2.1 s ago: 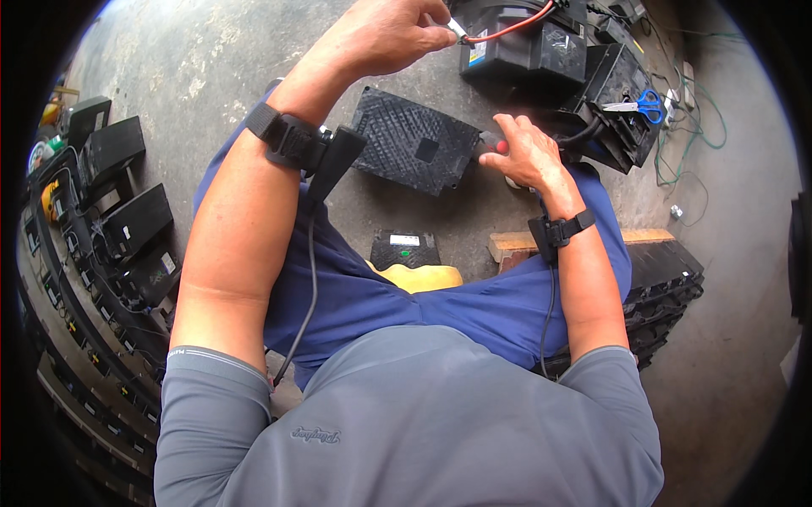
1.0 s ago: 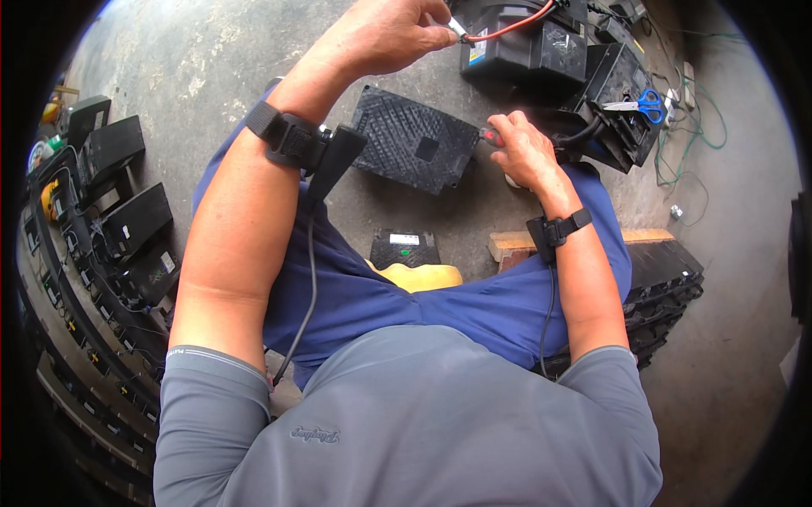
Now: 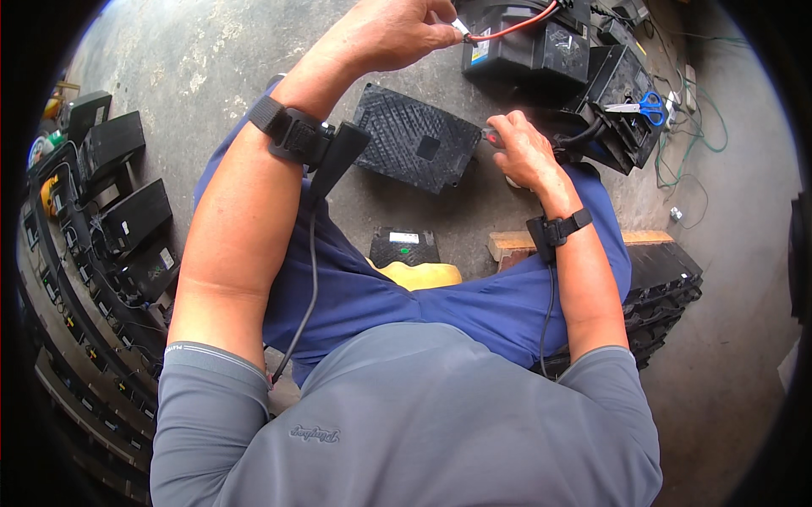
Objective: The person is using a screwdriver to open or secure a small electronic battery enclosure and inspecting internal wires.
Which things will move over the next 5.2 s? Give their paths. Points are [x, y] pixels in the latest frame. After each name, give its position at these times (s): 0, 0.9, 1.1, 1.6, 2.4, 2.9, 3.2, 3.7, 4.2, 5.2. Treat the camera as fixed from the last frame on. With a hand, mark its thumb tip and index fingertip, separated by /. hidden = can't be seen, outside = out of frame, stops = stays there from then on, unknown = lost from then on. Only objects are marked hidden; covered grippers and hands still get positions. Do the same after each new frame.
black and red screwdriver: [491, 137] [490, 133] [490, 135] [492, 137] [498, 134] [509, 132] [521, 113] [575, 35] [561, 18] [569, 29]
right hand: [493, 147]/[499, 129] [503, 148]/[500, 129] [494, 148]/[496, 129] [500, 148]/[497, 129] [511, 139]/[508, 127] [526, 137]/[523, 123] [547, 124]/[545, 105] [639, 87]/[629, 58] [634, 71]/[621, 42] [631, 89]/[626, 52]

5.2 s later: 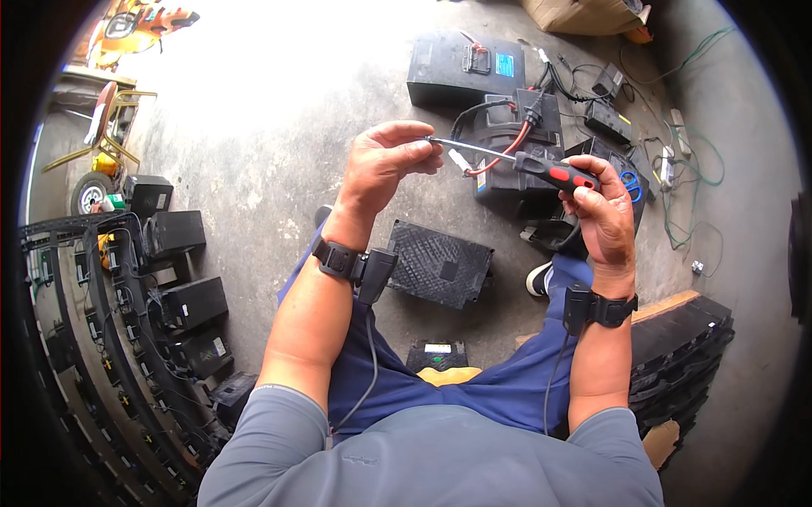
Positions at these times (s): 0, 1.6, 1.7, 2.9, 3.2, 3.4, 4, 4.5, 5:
black and red screwdriver: [523, 162] [552, 164] [550, 162] [549, 154] [530, 153] [525, 156] [526, 158] [523, 161] [516, 160]
left hand: [424, 143]/[429, 130] [461, 144]/[464, 142] [463, 143]/[466, 140] [462, 143]/[460, 139] [437, 141]/[448, 129] [430, 142]/[439, 131] [433, 137]/[443, 132] [430, 137]/[440, 132] [425, 137]/[435, 132]
right hand: [579, 193]/[574, 159] [603, 164]/[589, 150] [606, 162]/[593, 149] [602, 163]/[592, 144] [588, 172]/[582, 146] [598, 164]/[576, 159] [589, 167]/[579, 150] [593, 160]/[575, 151] [578, 169]/[566, 154]

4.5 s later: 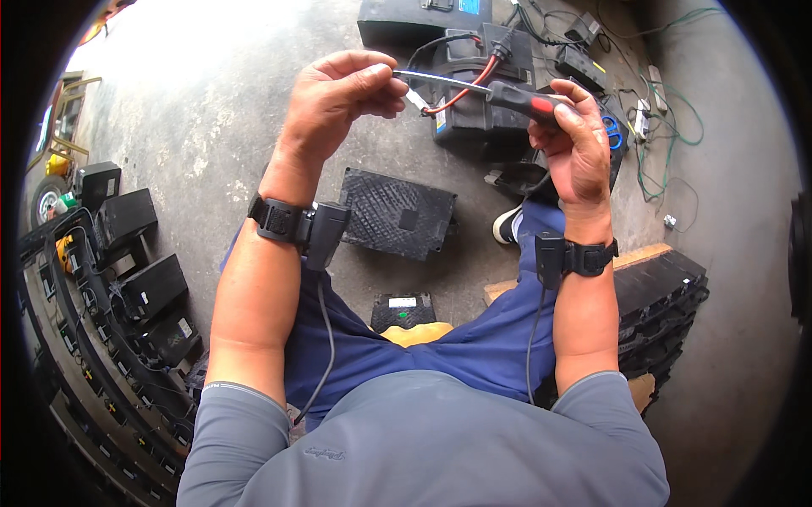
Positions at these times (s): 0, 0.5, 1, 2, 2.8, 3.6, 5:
black and red screwdriver: [492, 93] [484, 93] [482, 90] [444, 88] [445, 93] [434, 97] [428, 98]
left hand: [379, 67]/[391, 62] [372, 67]/[385, 63] [369, 62]/[383, 62] [324, 51]/[349, 46] [324, 48]/[349, 45] [320, 45]/[344, 49] [320, 45]/[345, 38]
right hand: [576, 97]/[553, 87] [558, 105]/[543, 89] [560, 98]/[540, 91] [511, 101]/[495, 97] [512, 104]/[493, 100] [487, 116]/[478, 103] [473, 127]/[466, 116]

